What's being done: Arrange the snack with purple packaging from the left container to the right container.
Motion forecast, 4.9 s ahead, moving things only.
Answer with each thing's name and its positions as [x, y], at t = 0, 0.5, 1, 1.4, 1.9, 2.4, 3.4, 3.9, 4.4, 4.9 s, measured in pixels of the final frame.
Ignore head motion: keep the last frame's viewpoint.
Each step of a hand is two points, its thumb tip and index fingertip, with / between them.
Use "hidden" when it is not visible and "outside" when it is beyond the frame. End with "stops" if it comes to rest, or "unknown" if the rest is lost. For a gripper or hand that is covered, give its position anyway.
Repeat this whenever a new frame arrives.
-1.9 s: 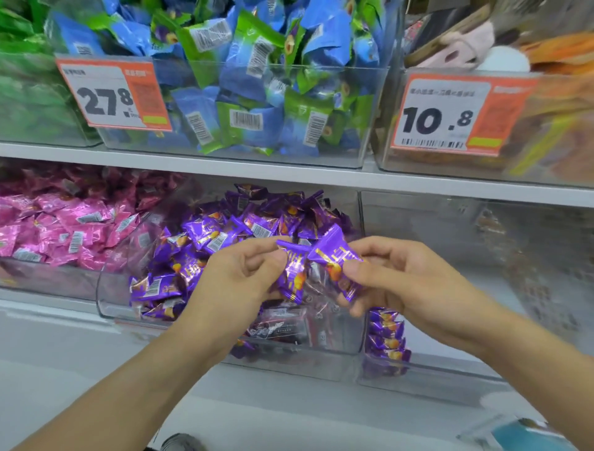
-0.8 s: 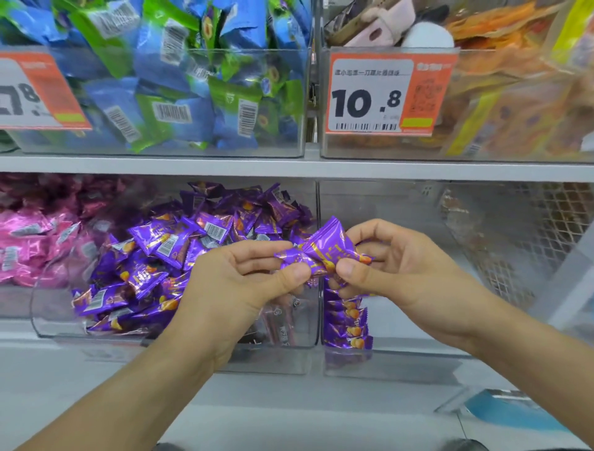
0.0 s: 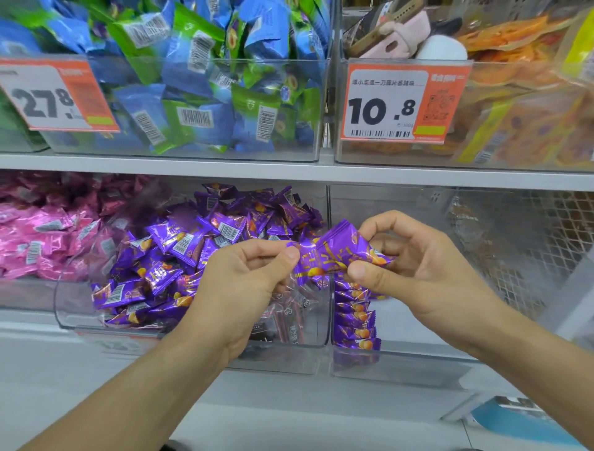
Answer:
purple snack packet: [351, 249] [337, 270] [355, 271] [414, 267] [394, 299] [389, 303] hidden hidden hidden [395, 307]
purple snack packet: [311, 261] [311, 253] [363, 261] [419, 259] [394, 290] [390, 293] hidden hidden hidden hidden
purple snack packet: hidden hidden hidden [255, 260] [255, 260] [255, 260] [255, 260] [226, 254] [263, 270] [354, 242]
purple snack packet: hidden hidden hidden hidden hidden hidden [190, 284] [191, 291] [217, 248] [293, 260]
left hand: [294, 254]/[296, 254] [306, 255]/[300, 260] [352, 280]/[331, 256] [342, 300]/[333, 251] [340, 301]/[331, 254] [340, 302]/[333, 256] [209, 304]/[210, 257] [195, 307]/[195, 295] [209, 239]/[216, 246] [302, 242]/[305, 272]
right hand: [345, 275]/[354, 247] [353, 287]/[342, 267] [353, 301]/[353, 255] [418, 281]/[410, 259] [396, 315]/[382, 287] [394, 317]/[386, 290] [255, 272]/[246, 239] [221, 270]/[232, 247] [254, 294]/[273, 266] [356, 252]/[337, 240]

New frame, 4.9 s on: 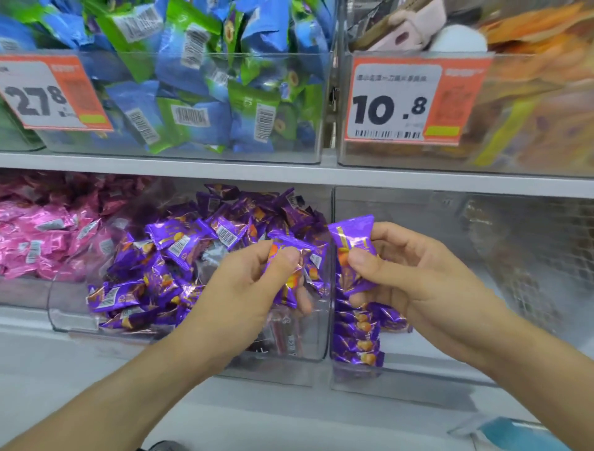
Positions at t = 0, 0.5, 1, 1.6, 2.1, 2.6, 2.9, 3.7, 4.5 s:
purple snack packet: [354, 251] [378, 250] [360, 250] [364, 269] [343, 287] [356, 293] [379, 305] [401, 327] [401, 345]
purple snack packet: [288, 270] [311, 254] [314, 259] [326, 291] [306, 294] [350, 276] [385, 292] [402, 318] [399, 330]
left hand: [298, 250]/[301, 281] [339, 279]/[330, 255] [335, 285]/[334, 270] [325, 277]/[336, 276] [308, 266]/[328, 270] [338, 293]/[333, 268] [377, 311]/[367, 286] [357, 347]/[348, 262] [353, 345]/[350, 263]
right hand: [354, 263]/[335, 248] [389, 269]/[363, 236] [367, 269]/[349, 238] [375, 284]/[348, 259] [364, 311]/[353, 276] [366, 323]/[359, 264] [370, 338]/[354, 284] [402, 343]/[392, 311] [406, 362]/[403, 319]

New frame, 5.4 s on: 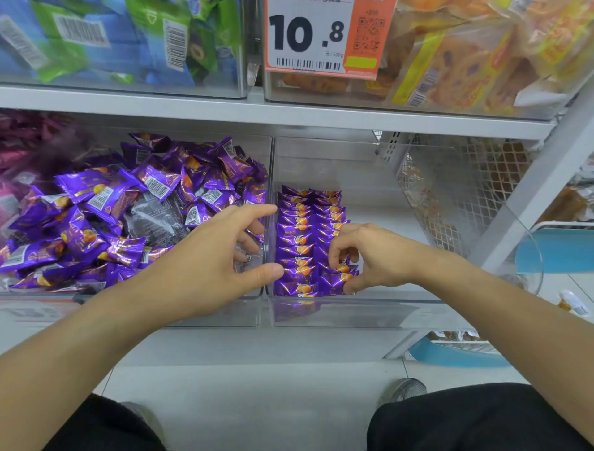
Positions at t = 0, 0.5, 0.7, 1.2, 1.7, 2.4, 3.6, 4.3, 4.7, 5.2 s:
purple snack packet: hidden hidden hidden hidden hidden [192, 214] [138, 211] [251, 189] [301, 196] [293, 210]
purple snack packet: hidden hidden hidden hidden hidden hidden [54, 229] [207, 216] [254, 204] [250, 222]
left hand: [282, 271]/[283, 205] [279, 268]/[282, 205] [279, 270]/[281, 206] [278, 269]/[282, 207] [278, 269]/[282, 206] [271, 258]/[275, 209] [51, 243]/[54, 253] [213, 234]/[213, 195] [267, 227]/[248, 181] [242, 176]/[288, 196]
right hand: [343, 294]/[333, 269] [337, 294]/[325, 271] [341, 292]/[337, 280] [346, 284]/[341, 269] [339, 287]/[336, 263] [333, 269]/[336, 250] [159, 199]/[148, 195] [272, 214]/[279, 197] [306, 233]/[317, 187] [303, 236]/[306, 187]

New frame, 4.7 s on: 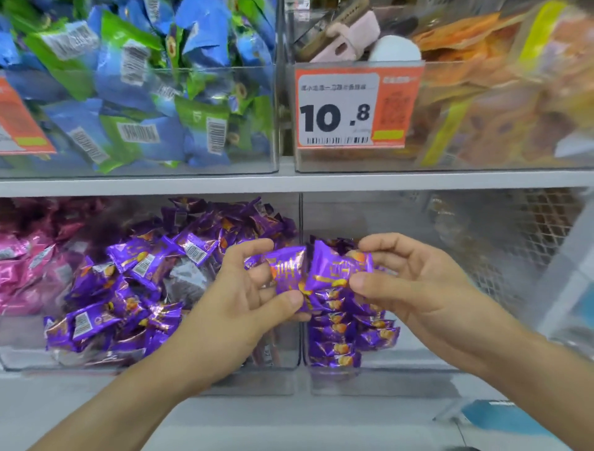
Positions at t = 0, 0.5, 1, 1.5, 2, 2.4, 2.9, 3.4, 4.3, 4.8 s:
purple snack packet: [338, 268] [331, 284] [314, 298] [321, 295] [329, 320] [313, 299] [318, 299] [355, 306] [393, 351] [397, 371]
purple snack packet: [289, 272] [287, 296] [304, 282] [317, 281] [314, 288] [320, 279] [319, 282] [351, 291] [390, 344] [388, 355]
left hand: [303, 297]/[281, 247] [278, 252]/[323, 264] [323, 326]/[311, 282] [321, 288]/[328, 269] [313, 296]/[319, 269] [325, 320]/[323, 270] [322, 324]/[325, 273] [356, 335]/[337, 269] [330, 323]/[326, 281] [330, 324]/[326, 281]
right hand: [346, 307]/[352, 253] [342, 311]/[341, 256] [337, 329]/[330, 279] [345, 315]/[339, 278] [336, 325]/[318, 261] [343, 311]/[325, 275] [336, 323]/[335, 289] [363, 343]/[341, 280] [400, 375]/[373, 337] [411, 367]/[395, 345]

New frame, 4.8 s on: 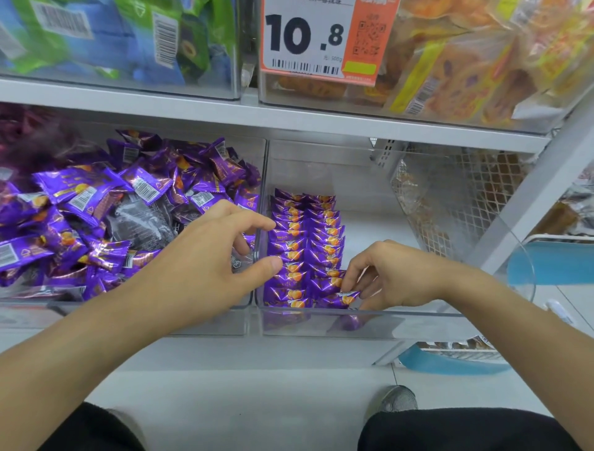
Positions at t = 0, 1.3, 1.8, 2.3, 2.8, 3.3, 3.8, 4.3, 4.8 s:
purple snack packet: [345, 316] [323, 320] hidden hidden hidden hidden hidden hidden hidden
purple snack packet: hidden hidden [132, 265] [137, 225] [235, 171] [278, 214] [295, 202] [285, 200] [265, 206]
purple snack packet: hidden hidden [101, 255] [79, 194] [181, 220] [234, 223] [245, 215] [261, 225] [268, 223]
left hand: [283, 264]/[284, 225] [163, 223]/[182, 197] [104, 259]/[122, 231] [63, 199]/[61, 196] [162, 187]/[183, 197] [254, 196]/[264, 201] [272, 220]/[274, 206] [274, 257]/[292, 199] [279, 241]/[280, 199]
right hand: [358, 312]/[346, 293] [277, 223]/[286, 222] [134, 256]/[150, 231] [148, 220]/[155, 216] [251, 182]/[235, 172] [292, 239]/[273, 207] [312, 214]/[307, 177] [287, 231]/[301, 205] [288, 227]/[293, 185]

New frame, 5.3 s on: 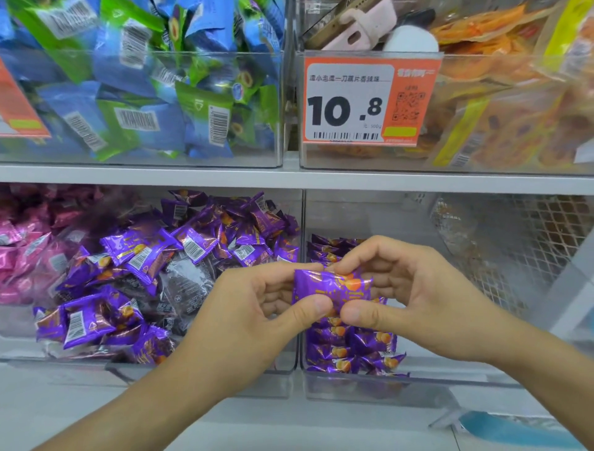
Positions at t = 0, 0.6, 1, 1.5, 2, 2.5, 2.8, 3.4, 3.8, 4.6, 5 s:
purple snack packet: [332, 277] [417, 234] [396, 249] [394, 247] [391, 249] [393, 246] [391, 247] [381, 248] [371, 249] [371, 249] hidden
purple snack packet: [331, 290] [414, 241] [395, 256] [392, 254] [389, 256] [389, 253] [388, 254] [379, 256] [370, 258] [370, 258] hidden
purple snack packet: hidden hidden hidden hidden hidden hidden hidden hidden hidden [208, 291] [261, 249]
purple snack packet: hidden hidden hidden hidden hidden hidden hidden hidden hidden [155, 259] [205, 267]
left hand: [332, 306]/[335, 273] [328, 305]/[317, 243] [323, 302]/[316, 249] [324, 303]/[314, 247] [325, 303]/[316, 249] [324, 307]/[315, 248] [325, 305]/[316, 249] [300, 293]/[296, 253] [175, 266]/[168, 236] [159, 265]/[151, 257] [213, 270]/[220, 287]
right hand: [344, 316]/[340, 275] [410, 249]/[412, 233] [393, 268]/[395, 241] [387, 264]/[397, 246] [388, 265]/[397, 245] [390, 262]/[400, 247] [389, 258]/[397, 250] [359, 228]/[362, 228] [204, 250]/[202, 215] [207, 307]/[199, 267] [220, 291]/[255, 246]

